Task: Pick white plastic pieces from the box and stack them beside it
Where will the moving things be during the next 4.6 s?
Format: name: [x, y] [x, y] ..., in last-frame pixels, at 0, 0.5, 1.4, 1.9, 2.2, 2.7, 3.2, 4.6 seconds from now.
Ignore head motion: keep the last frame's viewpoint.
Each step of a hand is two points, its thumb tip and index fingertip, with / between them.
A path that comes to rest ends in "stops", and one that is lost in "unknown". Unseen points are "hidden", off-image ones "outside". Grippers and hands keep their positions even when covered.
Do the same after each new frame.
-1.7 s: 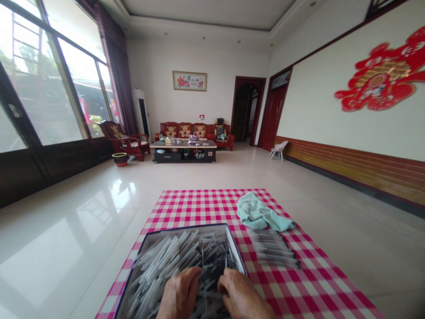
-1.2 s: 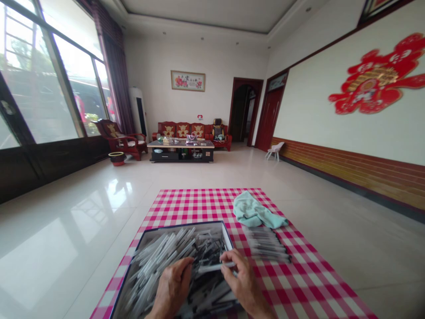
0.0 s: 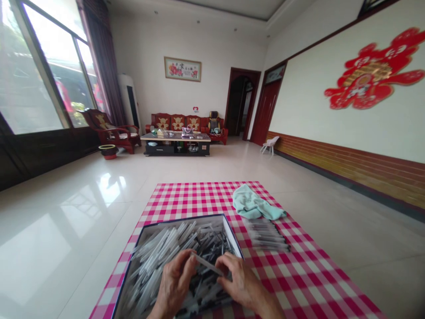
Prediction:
left hand: [195, 258]/[199, 257] [195, 245]/[197, 253] [205, 228]/[209, 228] [200, 229]/[202, 231] [199, 228]/[203, 226] [199, 227]/[202, 221] [196, 226]/[200, 220] [210, 233]/[213, 231]
right hand: [225, 280]/[218, 276] [229, 287]/[220, 288] [219, 231]/[214, 232] [216, 239]/[210, 240] [212, 241]/[209, 244] [209, 247]/[203, 245] [203, 279]/[197, 275] [238, 218]/[240, 216]

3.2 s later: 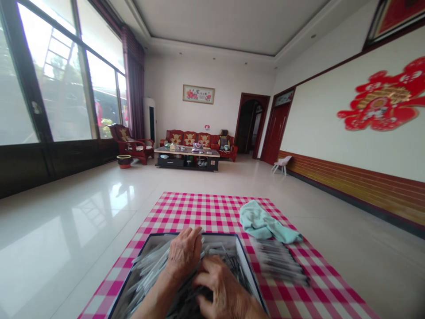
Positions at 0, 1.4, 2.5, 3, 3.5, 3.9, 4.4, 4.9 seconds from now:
thin pen refill: hidden [225, 238] [207, 243] hidden hidden hidden hidden hidden
left hand: [197, 235]/[202, 229] [211, 244]/[215, 243] [203, 249]/[206, 241] [199, 247]/[202, 241] [198, 247]/[201, 246] [198, 247]/[202, 245] [201, 248]/[206, 245] [207, 256]/[213, 253]
right hand: [199, 299]/[193, 293] [242, 229]/[245, 228] [211, 239]/[208, 243] [208, 266]/[207, 268] [204, 281]/[206, 280] [209, 263]/[207, 264] [214, 243]/[209, 239] [216, 249]/[209, 245]

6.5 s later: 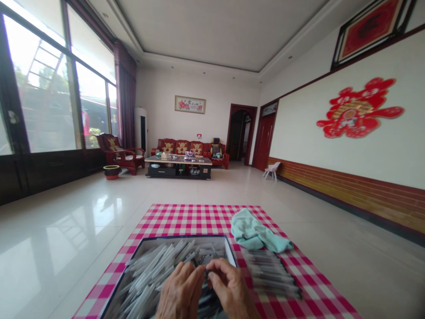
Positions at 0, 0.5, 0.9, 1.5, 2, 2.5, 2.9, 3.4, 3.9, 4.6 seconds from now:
left hand: [202, 278]/[208, 270] [201, 279]/[206, 276] [200, 279]/[204, 281] [202, 279]/[203, 286] [202, 280]/[204, 286] [202, 281]/[204, 290] [201, 282]/[204, 288] [201, 282]/[204, 289] [201, 281]/[202, 293] [190, 262]/[194, 261]
right hand: [209, 272]/[206, 271] [210, 274]/[203, 274] [205, 273]/[203, 276] [210, 269]/[208, 280] [210, 269]/[208, 281] [209, 268]/[211, 290] [210, 272]/[210, 286] [208, 272]/[210, 288] [206, 271]/[212, 293] [200, 280]/[197, 292]

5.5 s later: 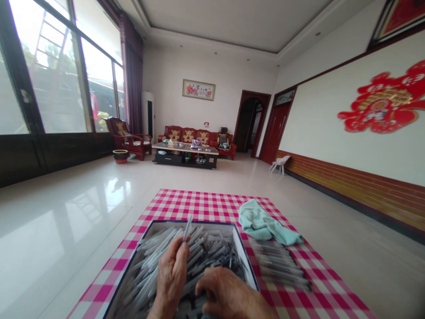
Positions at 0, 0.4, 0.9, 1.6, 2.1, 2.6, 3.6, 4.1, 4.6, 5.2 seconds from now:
translucent white pen barrel: [185, 234] [186, 233] [184, 233] [183, 234] [184, 234] [184, 233] [163, 233] [163, 232] [165, 233] [184, 241]
right hand: [208, 308]/[197, 295] [215, 302]/[208, 305] [228, 273]/[220, 278] [227, 266]/[212, 258] [227, 272]/[216, 277] [224, 270]/[212, 272] [222, 269]/[215, 273] [219, 269]/[213, 275] unknown

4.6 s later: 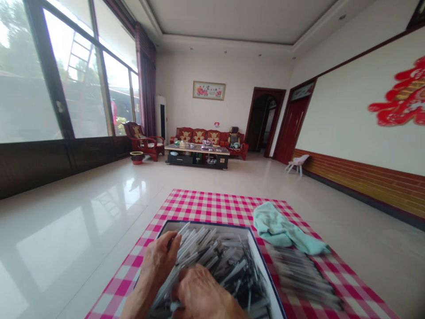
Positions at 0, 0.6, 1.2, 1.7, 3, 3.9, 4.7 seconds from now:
translucent white pen barrel: [179, 234] [197, 244] [219, 255] [216, 258] [219, 262] [272, 243] [278, 246]
clear pen cap: hidden [232, 242] [230, 248] [226, 252] hidden hidden hidden
left hand: [178, 235]/[180, 238] [206, 249]/[210, 249] [215, 259]/[221, 249] [215, 259]/[218, 266] [214, 264]/[216, 271] [211, 254]/[212, 235] [209, 256]/[214, 242]

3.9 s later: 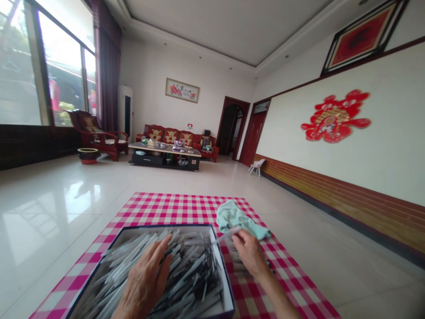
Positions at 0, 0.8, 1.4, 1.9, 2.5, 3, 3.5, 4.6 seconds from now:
translucent white pen barrel: [227, 235] [232, 237] [236, 238] hidden hidden hidden hidden hidden
left hand: [170, 255]/[172, 235] [169, 257]/[175, 242] [169, 257]/[175, 243] [169, 256]/[175, 243] [164, 252]/[169, 246] [162, 250]/[168, 246] [177, 262]/[184, 250] [174, 260]/[180, 255]
right hand: [232, 234]/[229, 232] [222, 245]/[222, 248] [234, 230]/[238, 240] [249, 248]/[244, 248] [238, 243]/[234, 245] [205, 259]/[198, 260] [209, 254]/[203, 255] [204, 253]/[199, 257]

